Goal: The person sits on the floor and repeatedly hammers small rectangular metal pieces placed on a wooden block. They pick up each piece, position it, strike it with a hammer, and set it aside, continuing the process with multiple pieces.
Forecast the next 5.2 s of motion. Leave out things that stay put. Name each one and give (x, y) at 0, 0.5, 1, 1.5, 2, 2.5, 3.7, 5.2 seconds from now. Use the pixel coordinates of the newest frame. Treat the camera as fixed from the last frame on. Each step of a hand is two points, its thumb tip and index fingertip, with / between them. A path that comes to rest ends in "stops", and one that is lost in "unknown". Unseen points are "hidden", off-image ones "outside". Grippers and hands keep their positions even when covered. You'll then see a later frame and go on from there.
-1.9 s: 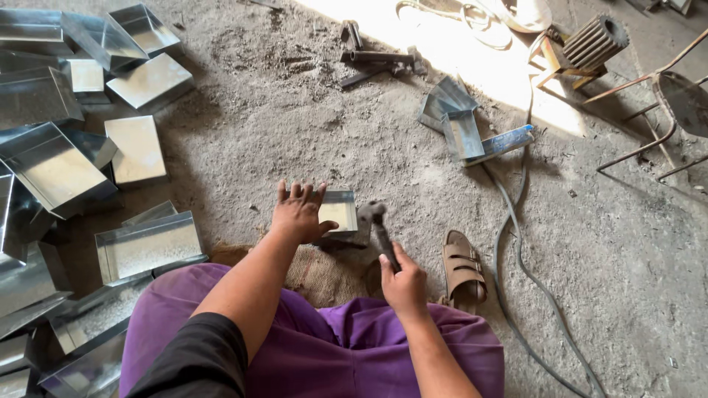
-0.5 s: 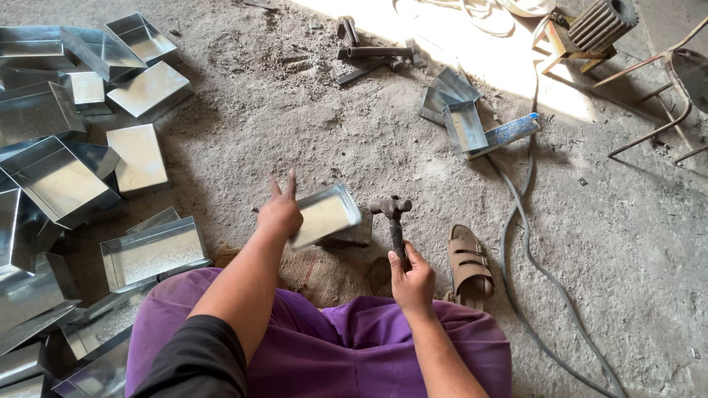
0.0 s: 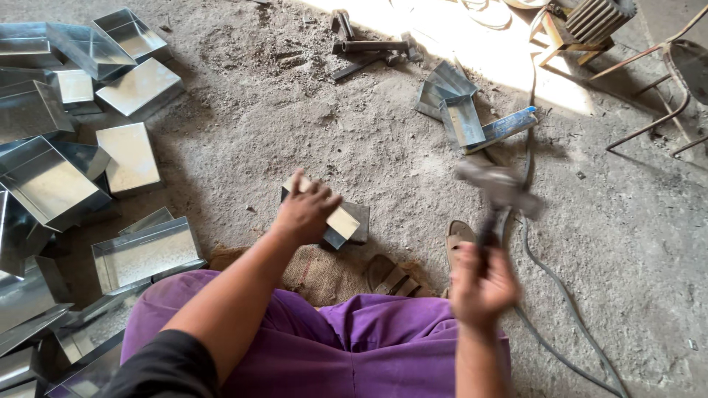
ball-peen hammer: (494, 208) (392, 229) (621, 223) (532, 230) (504, 228) (386, 225) (379, 225) (474, 219)
small sheet-metal tray: (326, 212) (325, 212) (357, 211) (329, 217) (334, 216) (325, 210) (300, 225) (299, 222)
left hand: (321, 217)/(336, 197) (329, 211)/(339, 203) (336, 208)/(340, 188) (341, 214)/(346, 200) (338, 242)/(325, 184) (321, 242)/(323, 182) (315, 221)/(290, 194) (306, 213)/(296, 221)
right hand: (468, 248)/(465, 244) (395, 257)/(401, 249) (534, 251)/(559, 221) (485, 256)/(502, 230) (462, 261)/(473, 240) (390, 255)/(391, 247) (379, 252)/(380, 243) (440, 248)/(445, 231)

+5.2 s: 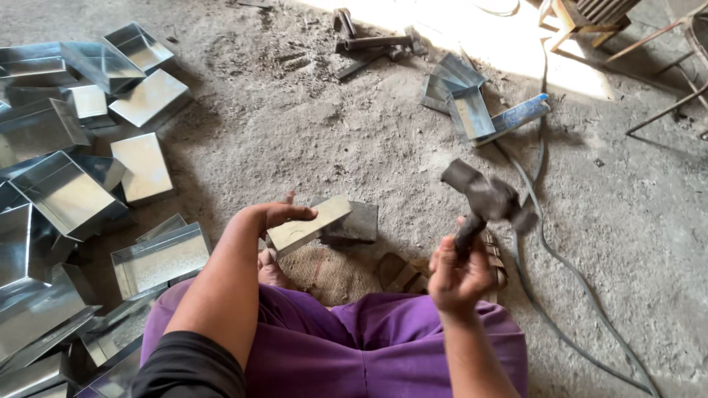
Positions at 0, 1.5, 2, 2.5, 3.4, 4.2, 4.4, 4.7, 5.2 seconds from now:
ball-peen hammer: (479, 216) (365, 241) (410, 223) (409, 249) (413, 207) (396, 211) (386, 214) (384, 217) (405, 216)
small sheet-metal tray: (310, 226) (437, 126) stops
small sheet-metal tray: (160, 260) (160, 260) (160, 260) (223, 243) (314, 191) (313, 197) (314, 198) (318, 204) (335, 202)
left hand: (315, 215)/(306, 225) (330, 213)/(327, 170) (162, 273)/(149, 268) (229, 243)/(233, 230) (335, 227)/(313, 171) (337, 237)/(328, 177) (339, 237)/(327, 177) (337, 241)/(328, 185) (321, 200)/(328, 187)
right hand: (445, 246)/(451, 229) (362, 267)/(373, 254) (401, 247)/(410, 240) (403, 260)/(405, 255) (410, 226)/(418, 208) (395, 231)/(400, 218) (386, 234)/(390, 222) (388, 239)/(393, 226) (409, 240)/(416, 228)

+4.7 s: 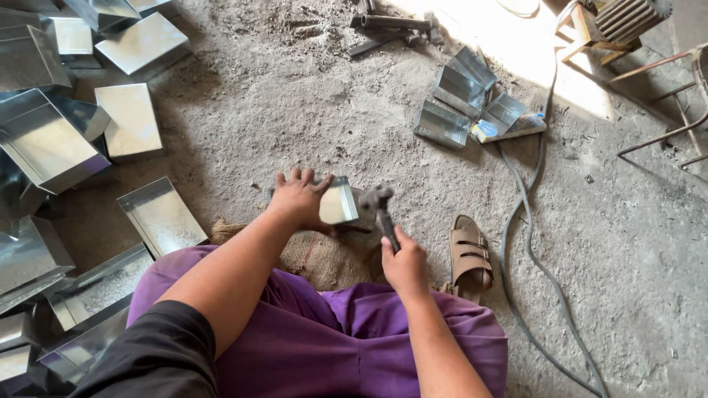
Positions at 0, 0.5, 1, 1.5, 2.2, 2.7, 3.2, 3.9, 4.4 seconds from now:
ball-peen hammer: (384, 217) (406, 218) (508, 172) (490, 193) (428, 208) (393, 216) (397, 228) (481, 236) (462, 205)
small sheet-metal tray: (325, 201) (340, 201) (355, 205) (332, 192) (335, 201) (332, 202) (346, 212) (337, 219) (374, 190)
left hand: (332, 235)/(329, 175) (320, 190)/(328, 176) (343, 201)/(345, 172) (340, 193)/(351, 183) (332, 197)/(341, 190) (331, 206)/(339, 191) (339, 237)/(332, 177) (325, 209)/(304, 184) (343, 225)/(326, 152)
right hand: (385, 239)/(391, 226) (407, 244)/(415, 231) (407, 199)/(409, 180) (469, 230)/(481, 210) (416, 233)/(418, 222) (390, 241)/(397, 233) (394, 249)/(398, 244) (455, 252)/(440, 252) (451, 238)/(449, 238)

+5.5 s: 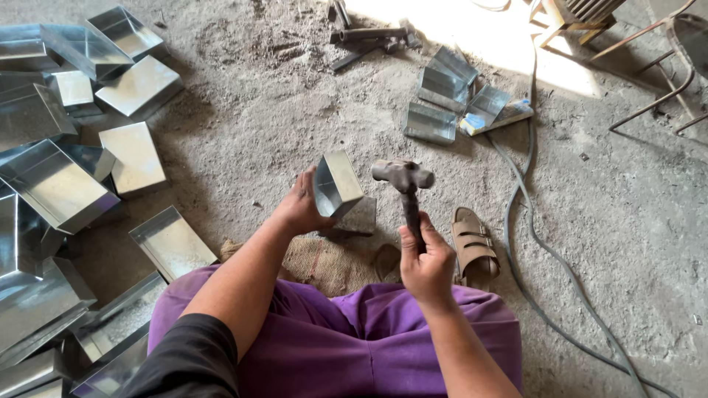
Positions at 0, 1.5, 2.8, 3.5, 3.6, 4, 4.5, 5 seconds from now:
ball-peen hammer: (408, 197) (400, 204) (548, 256) (427, 211) (430, 211) (429, 214) (494, 218) (442, 194)
small sheet-metal tray: (336, 185) (336, 205) (317, 213) (326, 216) (316, 214) (319, 217) (311, 205) (314, 207)
left hand: (337, 224)/(308, 165) (328, 237)/(318, 174) (318, 220)/(301, 179) (311, 225)/(312, 184) (298, 206)/(308, 164) (311, 198)/(319, 188) (321, 206)/(326, 191) (321, 206)/(328, 192)
right hand: (401, 231)/(406, 214) (400, 229)/(401, 224) (504, 255)/(503, 233) (415, 223)/(412, 219) (419, 225)/(416, 219) (418, 227)/(417, 219) (460, 241)/(466, 227) (433, 221)/(430, 215)

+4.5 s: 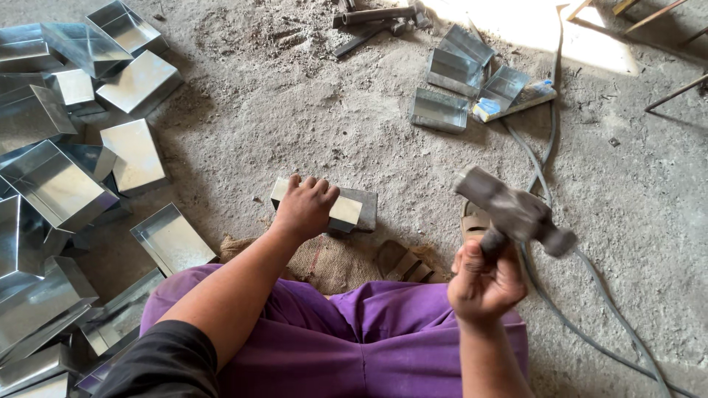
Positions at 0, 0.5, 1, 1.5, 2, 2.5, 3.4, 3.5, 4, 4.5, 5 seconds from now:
ball-peen hammer: (503, 223) (446, 196) (387, 221) (412, 218) (381, 225) (626, 282) (397, 309) (395, 307) (374, 241) (403, 212) (403, 227)
small sheet-metal tray: (317, 205) (321, 206) (314, 206) (334, 209) (332, 206) (314, 216) (339, 234) (366, 243) (464, 123) stops
small sheet-metal tray: (10, 237) (10, 237) (10, 237) (10, 237) (10, 237) (10, 237) (10, 237) (10, 237) (10, 237) (10, 237) (91, 268)
left hand: (326, 207)/(331, 191) (326, 207)/(333, 192) (325, 212)/(329, 194) (344, 221)/(328, 179) (325, 245)/(327, 179) (319, 205)/(296, 184) (340, 281)/(348, 205) (356, 287)/(381, 215) (349, 248)/(347, 206) (131, 258)/(100, 245) (164, 241)/(149, 237)
right hand: (466, 248)/(473, 232) (436, 226)/(434, 219) (384, 243)/(388, 238) (402, 238)/(402, 235) (388, 243)/(390, 229) (553, 277)/(580, 246) (365, 257)/(371, 251) (364, 260)/(372, 255) (371, 262)/(386, 243) (398, 240)/(410, 234) (401, 240)/(398, 239)

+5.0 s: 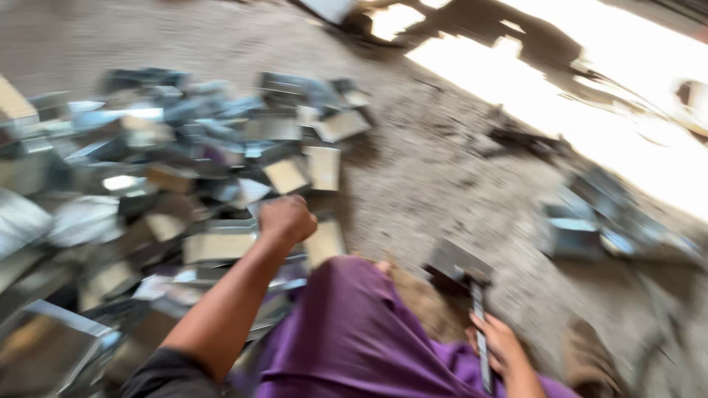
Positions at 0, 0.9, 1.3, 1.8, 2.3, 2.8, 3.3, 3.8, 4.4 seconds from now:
ball-peen hammer: (478, 304) (537, 276) (486, 273) (488, 274) (607, 286) (503, 260) (484, 283) (498, 285) (596, 223)
small sheet-metal tray: (269, 210) (443, 235) (440, 238) (439, 237) (416, 247) (413, 247) (430, 253) (454, 247) (460, 248)
left hand: (310, 217)/(300, 211) (432, 266)/(436, 214) (421, 266)/(433, 217) (422, 270)/(430, 217) (425, 243)/(405, 230) (420, 246)/(404, 229) (427, 263)/(421, 219) (427, 234)/(435, 225) (436, 239)/(443, 226)
right hand: (473, 314)/(469, 313) (519, 298)/(536, 289) (487, 295)/(498, 280) (483, 300)/(493, 285) (569, 305)/(577, 298) (496, 291)/(508, 279) (479, 309)/(492, 300) (494, 308)/(504, 299) (550, 251)/(575, 233)

